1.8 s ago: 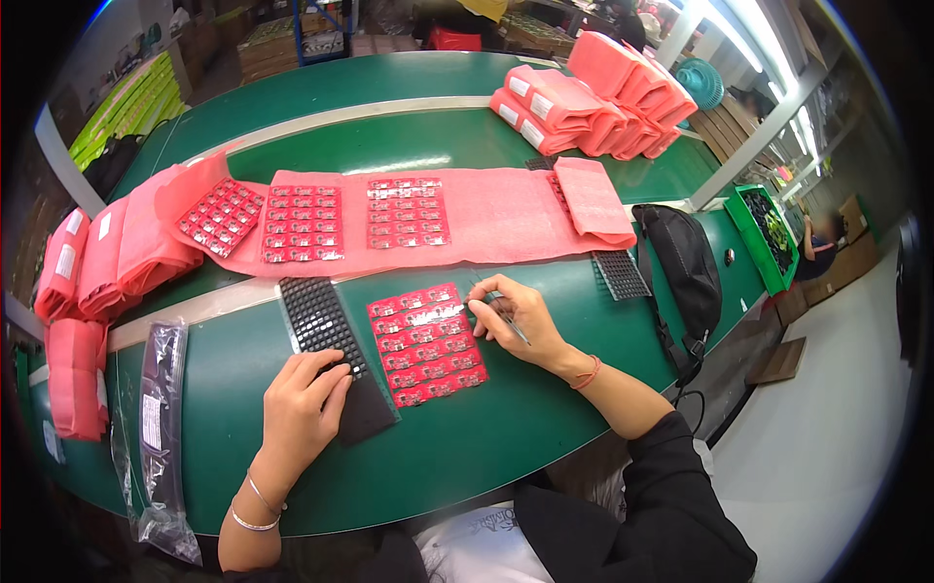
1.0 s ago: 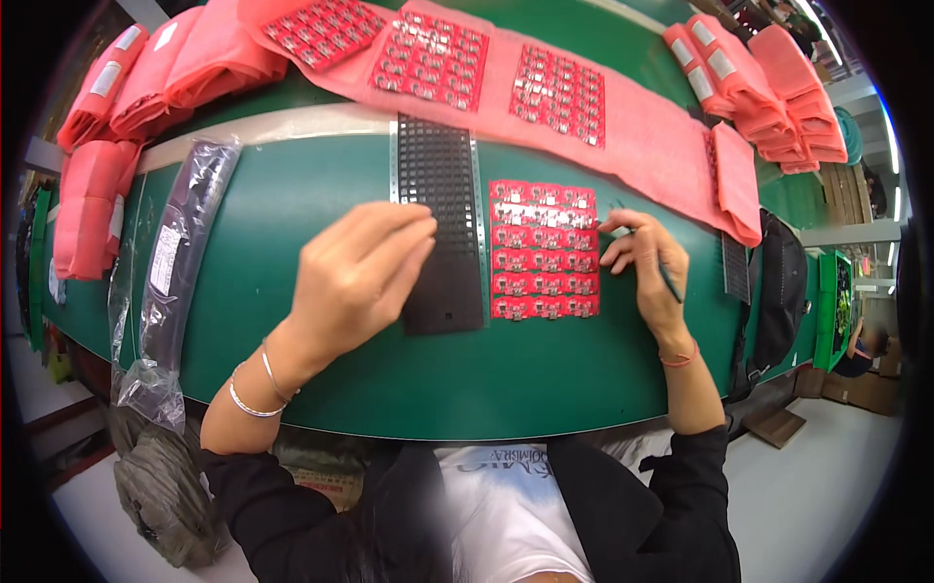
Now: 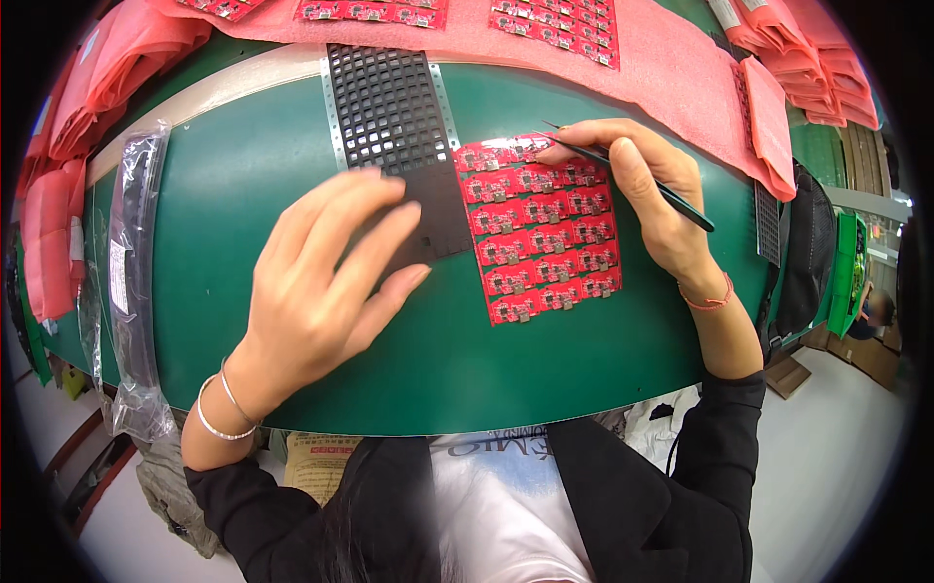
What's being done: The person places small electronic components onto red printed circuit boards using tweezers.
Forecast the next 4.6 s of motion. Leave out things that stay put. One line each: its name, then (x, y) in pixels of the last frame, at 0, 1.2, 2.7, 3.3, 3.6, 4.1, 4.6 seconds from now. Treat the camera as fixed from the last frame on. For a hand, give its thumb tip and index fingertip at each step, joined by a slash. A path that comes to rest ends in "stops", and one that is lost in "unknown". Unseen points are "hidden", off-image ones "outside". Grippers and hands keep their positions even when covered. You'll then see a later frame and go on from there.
teal tweezers: (630, 175) (459, 146) (449, 152) (446, 167) (504, 116) (628, 203) (613, 208)
red circuit board panel: (540, 226) (554, 266) stops
small black pad: hidden hidden hidden (354, 180) (390, 130) (533, 201) (519, 204)
left hand: (398, 273)/(406, 217) (390, 264)/(391, 239) (396, 268)/(394, 241) (398, 267)/(396, 242) (397, 265)/(407, 236) (478, 304)/(511, 238) (475, 288)/(497, 228)
right hand: (602, 147)/(564, 137) (386, 125)/(401, 165) (400, 119)/(414, 162) (388, 146)/(405, 170) (508, 61)/(494, 107) (620, 164)/(605, 190) (588, 178)/(588, 199)

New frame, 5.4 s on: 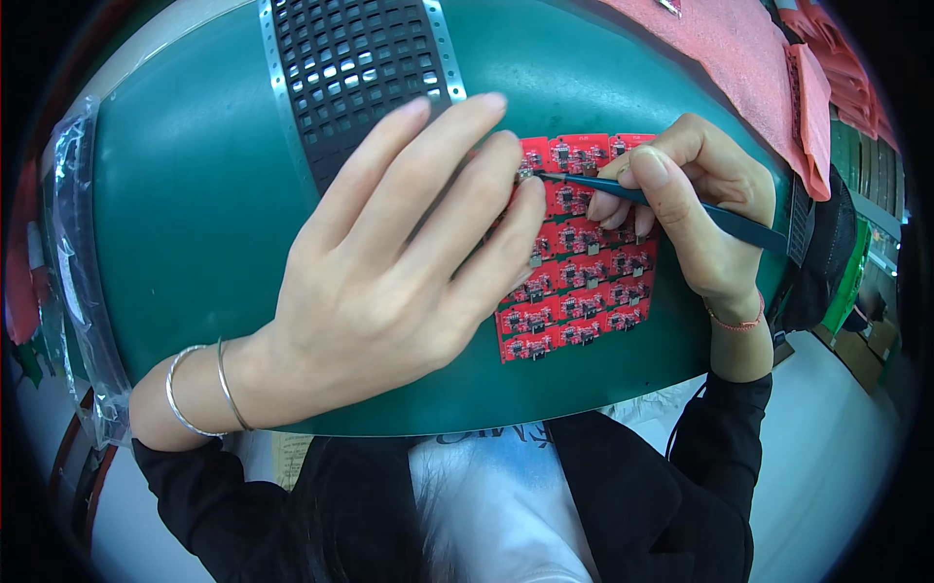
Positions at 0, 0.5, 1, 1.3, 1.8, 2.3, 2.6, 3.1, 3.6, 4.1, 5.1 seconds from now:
teal tweezers: (664, 201) (616, 108) (601, 110) (604, 111) (600, 106) (713, 169) (712, 188) (707, 187) (717, 182) (590, 103) (728, 138)
small black pad: hidden hidden hidden hidden (440, 113) (597, 154) (595, 167) (598, 169) hidden hidden hidden
left hand: (475, 264)/(519, 186) (439, 259)/(448, 196) (430, 252)/(451, 191) (429, 249)/(449, 188) (431, 241)/(450, 184) (496, 278)/(538, 196) (517, 253)/(559, 176) (521, 243)/(563, 174) (529, 252)/(588, 175) (482, 272)/(481, 203) (524, 272)/(564, 193)
right hand: (629, 160)/(628, 180) (583, 39)/(558, 96) (562, 47)/(544, 101) (565, 50)/(552, 100) (553, 49)/(544, 95) (724, 124)/(687, 144) (702, 150)/(681, 170) (690, 146)/(677, 166) (710, 136)/(685, 163) (506, 47)/(531, 106) (744, 85)/(702, 116)

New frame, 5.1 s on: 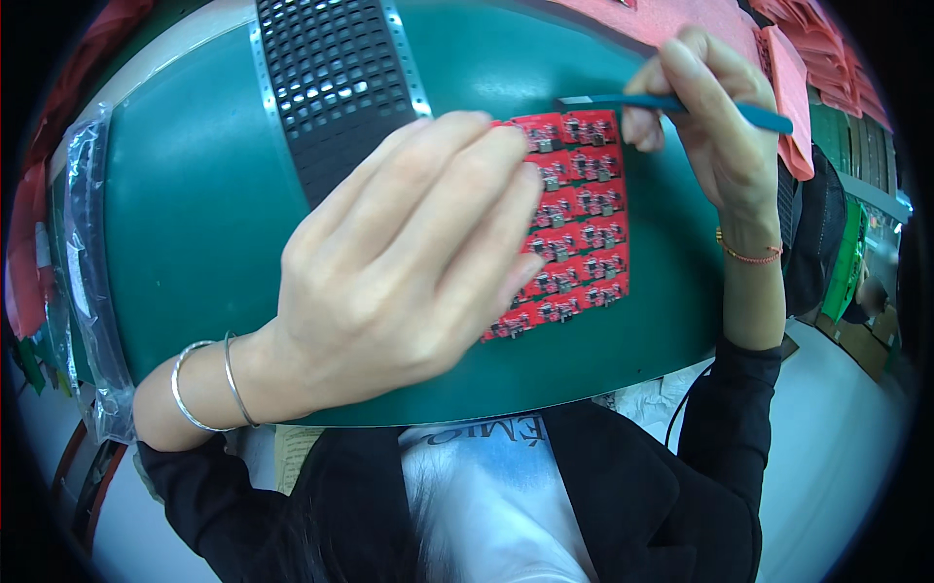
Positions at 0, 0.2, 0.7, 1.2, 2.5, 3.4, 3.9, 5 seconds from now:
teal tweezers: (679, 105) (698, 152) (700, 152) (698, 152) (501, 82) (622, 199) (622, 201) (481, 65)
small black pad: (558, 102) (603, 143) (601, 142) hidden hidden hidden hidden hidden
left hand: (494, 251)/(519, 168) (556, 228)/(589, 160) (536, 212)/(574, 150) (536, 210)/(584, 152) (403, 232)/(410, 184) (423, 236)/(462, 200) unknown
right hand: (686, 51)/(652, 89) (699, 114)/(675, 137) (691, 112)/(681, 138) (681, 113)/(673, 139) (442, 43)/(454, 81) (596, 157)/(595, 180) (590, 155)/(593, 185) (427, 24)/(437, 65)

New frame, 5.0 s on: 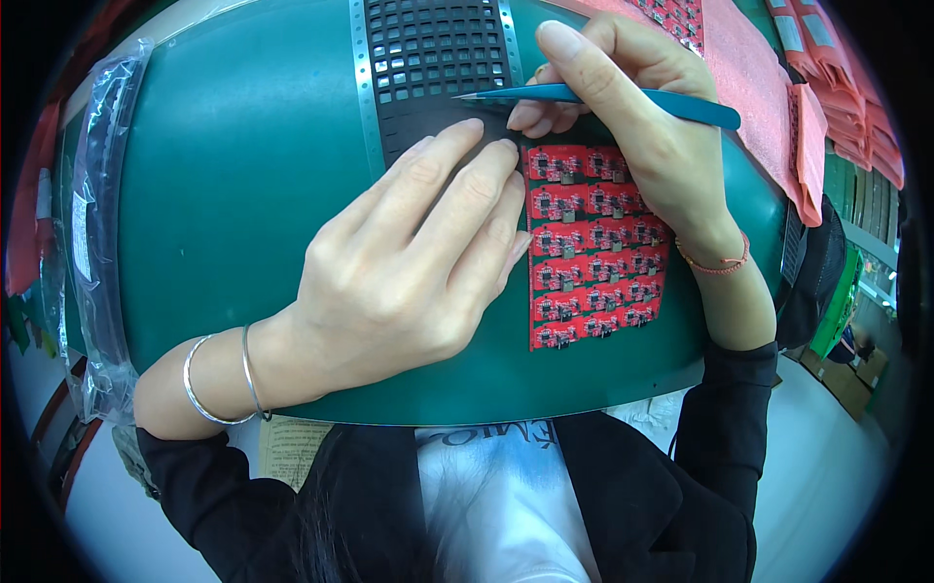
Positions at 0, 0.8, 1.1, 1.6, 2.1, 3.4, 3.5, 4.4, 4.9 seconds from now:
teal tweezers: (598, 96) (602, 100) (701, 160) (714, 232) (711, 231) (732, 205) (725, 166) (593, 85) (585, 85)
small black pad: hidden (458, 99) (584, 147) (627, 214) (626, 213) hidden hidden hidden hidden
left hand: (489, 228)/(505, 181) (487, 224)/(509, 177) (501, 242)/(538, 185) (563, 258)/(610, 197) (567, 255)/(611, 195) (571, 263)/(608, 206) (557, 253)/(569, 175) (498, 199)/(507, 162) (494, 201)/(507, 165)
right hand: (561, 44)/(552, 83) (538, 47)/(548, 78) (726, 109)/(686, 139) (699, 206)/(690, 213) (699, 204)/(690, 212) (738, 160)/(713, 191) (720, 109)/(693, 146) (517, 24)/(530, 77) (507, 32)/(521, 73)

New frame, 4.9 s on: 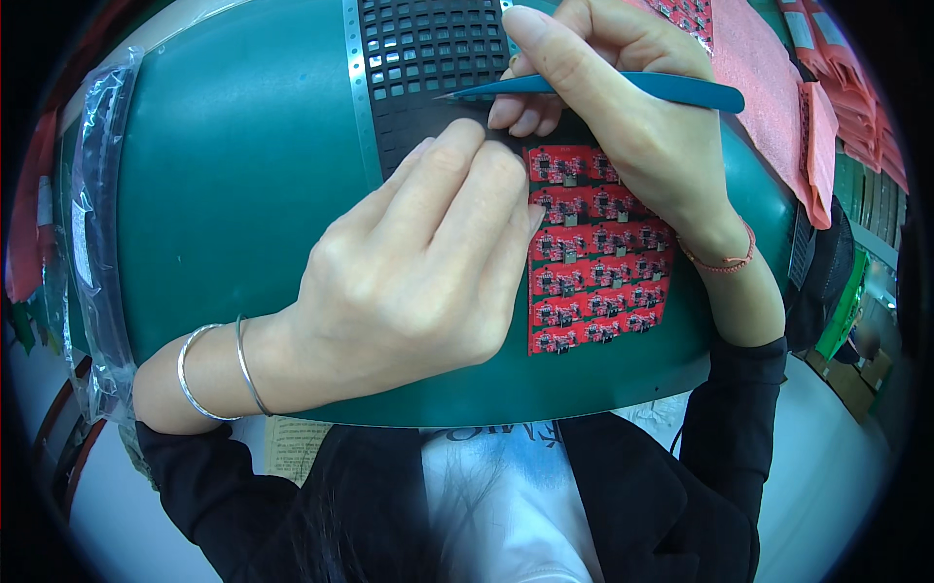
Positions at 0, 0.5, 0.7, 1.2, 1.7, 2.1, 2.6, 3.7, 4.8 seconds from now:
teal tweezers: (591, 85) (761, 190) (751, 236) (748, 238) (746, 237) (762, 184) (595, 93) (730, 263) (687, 294)
small black pad: hidden (659, 169) (669, 215) (662, 214) hidden hidden hidden hidden (685, 236)
small black pad: hidden hidden hidden hidden hidden hidden hidden (643, 231) (596, 267)
left hand: (495, 205)/(508, 169) (548, 241)/(588, 190) (612, 270)/(656, 218) (607, 242)/(646, 195) (604, 235)/(660, 211) (527, 238)/(571, 196) (446, 223)/(474, 189) (514, 324)/(562, 267) (541, 325)/(566, 264)
right hand: (507, 28)/(522, 71) (780, 145)/(751, 175) (759, 205)/(742, 222) (742, 207)/(728, 223) (739, 200)/(729, 222) (774, 129)/(729, 147) (530, 30)/(538, 80) (740, 230)/(717, 244) (669, 262)/(665, 272)

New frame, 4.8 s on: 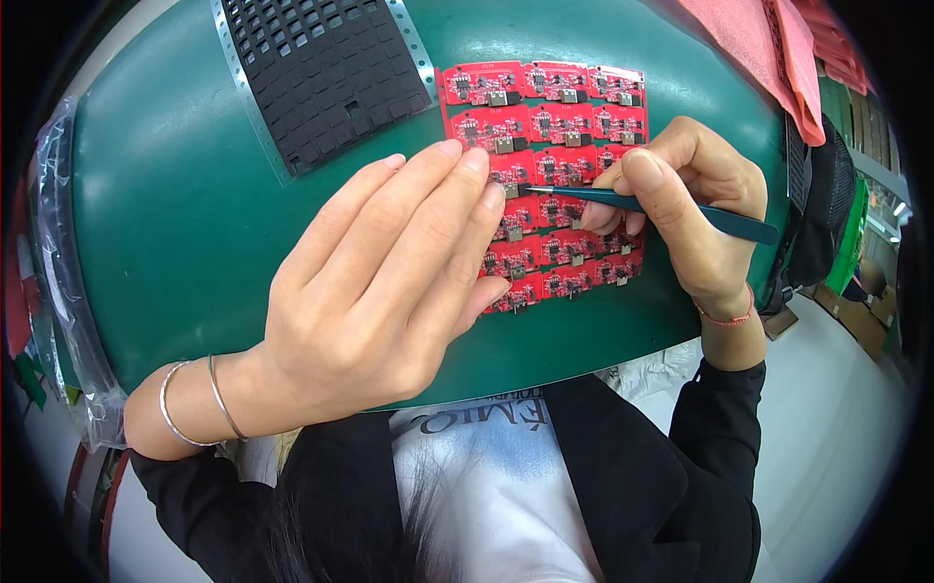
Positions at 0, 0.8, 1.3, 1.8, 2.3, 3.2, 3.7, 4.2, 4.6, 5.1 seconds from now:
teal tweezers: (654, 206) outside outside outside (698, 227) (692, 218) (693, 224) (689, 219) (691, 204) (690, 205)
black adhesive pad sheet: (324, 55) (324, 32) (318, 27) (319, 24) (318, 48) stops
small black pad: hidden hidden hidden (212, 52) (592, 217) (587, 180) (591, 188) (583, 184) stops
left hand: (479, 275)/(484, 192) (372, 190)/(351, 111) (363, 182)/(356, 107) (375, 184)/(368, 105) (516, 276)/(565, 186) (506, 237)/(562, 173) (505, 239)/(563, 177) (547, 265)/(544, 175) (521, 238)/(539, 171) (516, 237)/(544, 172)
right hand: (618, 165)/(620, 183) outside outside unknown

